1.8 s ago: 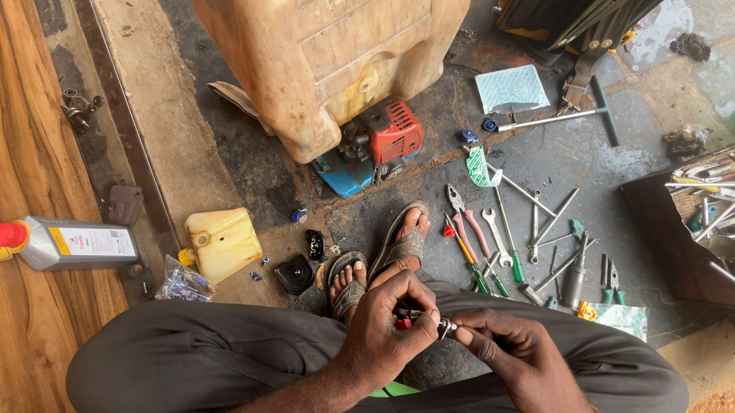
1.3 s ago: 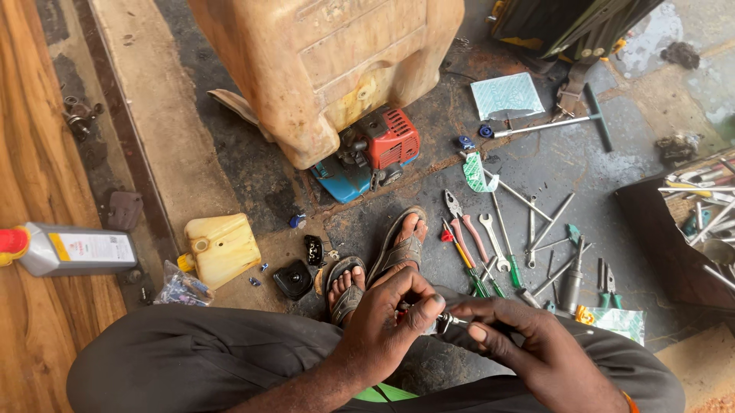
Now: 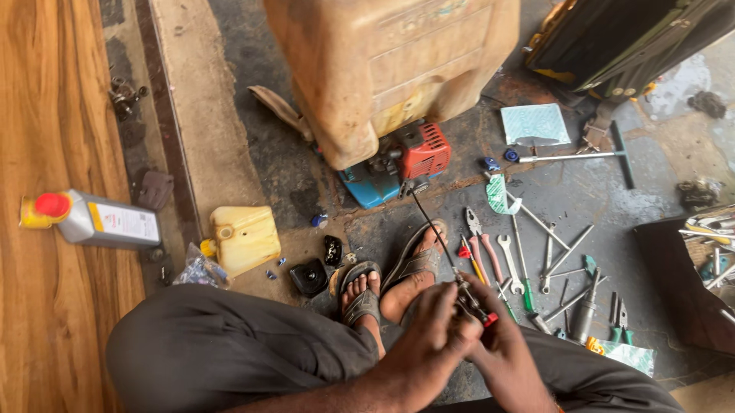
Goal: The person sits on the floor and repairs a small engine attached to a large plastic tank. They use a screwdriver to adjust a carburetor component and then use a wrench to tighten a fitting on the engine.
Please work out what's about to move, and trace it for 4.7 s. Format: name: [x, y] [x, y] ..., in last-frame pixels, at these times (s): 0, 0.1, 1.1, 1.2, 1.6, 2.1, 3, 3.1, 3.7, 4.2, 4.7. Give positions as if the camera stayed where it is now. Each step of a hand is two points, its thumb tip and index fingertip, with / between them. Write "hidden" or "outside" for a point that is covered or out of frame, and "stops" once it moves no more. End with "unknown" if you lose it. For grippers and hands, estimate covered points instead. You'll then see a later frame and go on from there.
small carburetor with red lever and cable: [473, 309] [487, 311] [480, 272] [484, 276] [472, 281] [465, 288] [519, 258] [541, 249] [479, 203] [430, 213] hidden
left hand: [471, 318]/[459, 284] [485, 346]/[470, 303] [434, 248]/[436, 208] [434, 248]/[441, 230] [416, 258]/[427, 249] [419, 261]/[422, 257] [385, 202]/[380, 191] [352, 187]/[351, 186] [351, 164]/[355, 165] [334, 168]/[334, 170] [378, 210]/[390, 211]
right hand: [463, 325]/[466, 280] [472, 310]/[468, 283] [491, 252]/[469, 244] [494, 256]/[473, 248] [469, 264]/[458, 262] [464, 267]/[449, 264] [509, 241]/[507, 233] [532, 232]/[533, 225] [468, 176]/[464, 182] [425, 197]/[425, 197] [380, 218]/[381, 209]

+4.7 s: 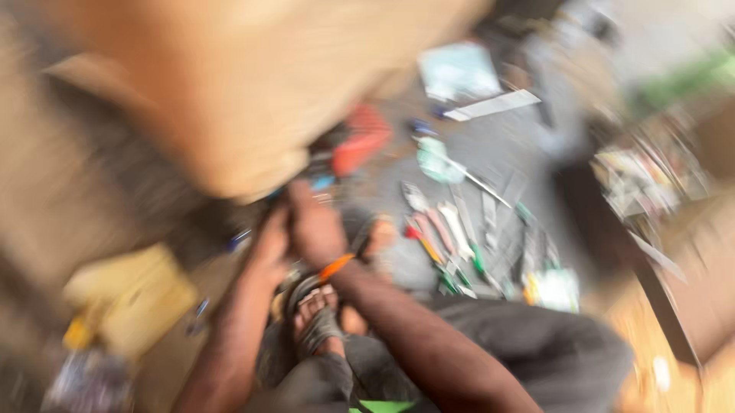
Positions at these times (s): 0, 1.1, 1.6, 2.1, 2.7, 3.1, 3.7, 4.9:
small carburetor with red lever and cable: hidden hidden [239, 161] [247, 179] [262, 203] [281, 207] [278, 216] [286, 212]
black air filter housing with metal choke plate: [260, 271] [260, 271] [260, 271] [260, 271] [260, 271] [260, 271] [260, 271] [262, 296]
right hand: [296, 206]/[293, 193] [586, 373]/[637, 354] [568, 333]/[570, 327] [511, 288]/[518, 279] [551, 226]/[551, 212] [308, 204]/[305, 190] [296, 202]/[296, 198] [281, 279]/[278, 272]

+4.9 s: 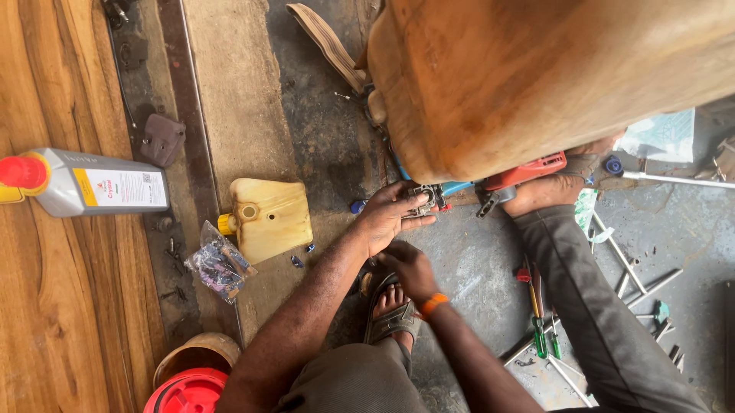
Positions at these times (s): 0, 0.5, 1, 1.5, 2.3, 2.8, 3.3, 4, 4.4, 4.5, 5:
small carburetor with red lever and cable: [424, 201] [418, 196] [421, 204] [409, 204] [419, 204] [420, 211] [422, 211] [418, 210] [414, 211] hidden hidden
black air filter housing with metal choke plate: [374, 266] [460, 231] [454, 211] [444, 199] [444, 201] [442, 202] [442, 203] [431, 203] stops
left hand: [421, 194]/[426, 189] [423, 201]/[422, 185] [415, 205]/[420, 191] [413, 198]/[419, 186] [419, 198]/[424, 189] [424, 200]/[427, 195] [425, 198]/[429, 196] [422, 192]/[429, 197] [422, 178]/[427, 185] [431, 183]/[434, 190] [426, 186]/[428, 196]
right hand: [386, 257]/[384, 249] [479, 228]/[459, 215] [455, 203]/[445, 194] [448, 185]/[440, 183] [454, 184]/[438, 183] [457, 181]/[444, 181] [461, 185]/[447, 180] [448, 187]/[443, 182] [439, 190]/[427, 189] [441, 191]/[431, 187] [435, 194]/[434, 188]

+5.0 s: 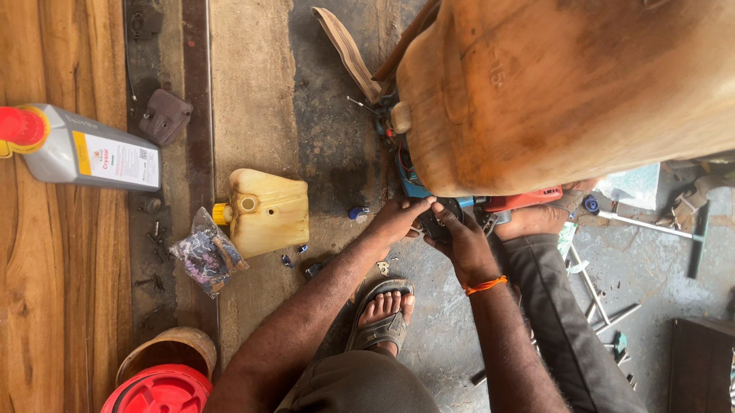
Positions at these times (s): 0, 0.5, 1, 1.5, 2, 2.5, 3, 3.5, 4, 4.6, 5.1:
small carburetor with red lever and cable: hidden hidden [429, 219] [436, 219] [424, 216] [423, 217] [433, 223] [446, 230] hidden hidden hidden
black air filter housing with metal choke plate: [438, 219] [439, 218] [432, 213] [428, 212] [414, 211] [415, 211] [426, 216] [437, 218] [445, 224] stops
left hand: [430, 199]/[429, 209] [437, 205]/[438, 212] [419, 193]/[433, 206] [418, 192]/[434, 203] [412, 186]/[431, 202] [409, 187]/[432, 200] [417, 194]/[434, 205] [430, 201]/[441, 209] [440, 210]/[444, 215] [438, 218]/[440, 221] [436, 218]/[440, 219]
right hand: [441, 208]/[437, 203] [456, 224]/[443, 217] [438, 243]/[455, 217] [451, 232]/[456, 219] [445, 232]/[450, 221] [440, 234]/[444, 221] [440, 237]/[442, 223] [450, 240]/[444, 223] [450, 231]/[442, 227] [443, 235]/[435, 229] [447, 237]/[442, 227]

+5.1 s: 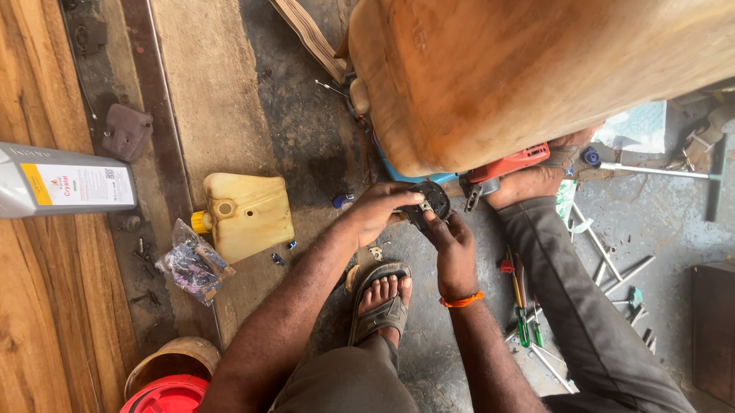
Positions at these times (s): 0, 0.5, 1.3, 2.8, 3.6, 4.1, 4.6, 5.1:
small carburetor with red lever and cable: hidden [442, 207] [437, 187] [433, 189] [433, 192] [434, 199] [437, 179] [395, 179]
large plastic sprayer tank with red and blue engine: [508, 67] [508, 67] [508, 67] [508, 67] [508, 67] [508, 67] [523, 43] [526, 67]
black air filter housing with metal choke plate: [427, 204] [431, 199] [426, 186] [422, 190] [423, 192] [424, 196] [430, 180] hidden
left hand: [419, 197]/[425, 196] [415, 194]/[426, 187] [414, 167]/[419, 168] [412, 164]/[422, 166] [412, 167]/[419, 166] [371, 163]/[378, 159] unknown
right hand: [432, 216]/[427, 205] [426, 214]/[441, 200] [424, 190]/[455, 175] [416, 206]/[455, 179] [416, 199]/[455, 184] [422, 186]/[445, 177] [422, 181]/[447, 170] [496, 205]/[493, 189]

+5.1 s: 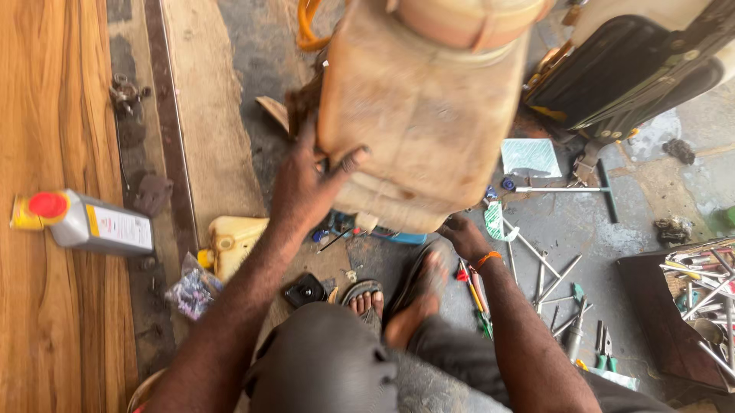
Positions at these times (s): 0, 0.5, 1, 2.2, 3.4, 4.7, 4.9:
large plastic sprayer tank with red and blue engine: [413, 120] [428, 106] [443, 91] [427, 126] [420, 128] [423, 119] [423, 119]
screwdriver with green handle and yellow shaft: [478, 302] [478, 302] [478, 302] [478, 302] [477, 290] [511, 253] [506, 249]
left hand: [371, 161]/[327, 110] [431, 49]/[370, 3] outside [449, 221]/[427, 216] [463, 197]/[476, 199] [456, 200]/[472, 202] [456, 200]/[473, 201]
right hand: [439, 229]/[436, 219] [447, 209]/[445, 198] [471, 176]/[463, 172] [476, 206]/[461, 204] [474, 296]/[480, 295] [496, 278]/[505, 262] [493, 273]/[500, 257]

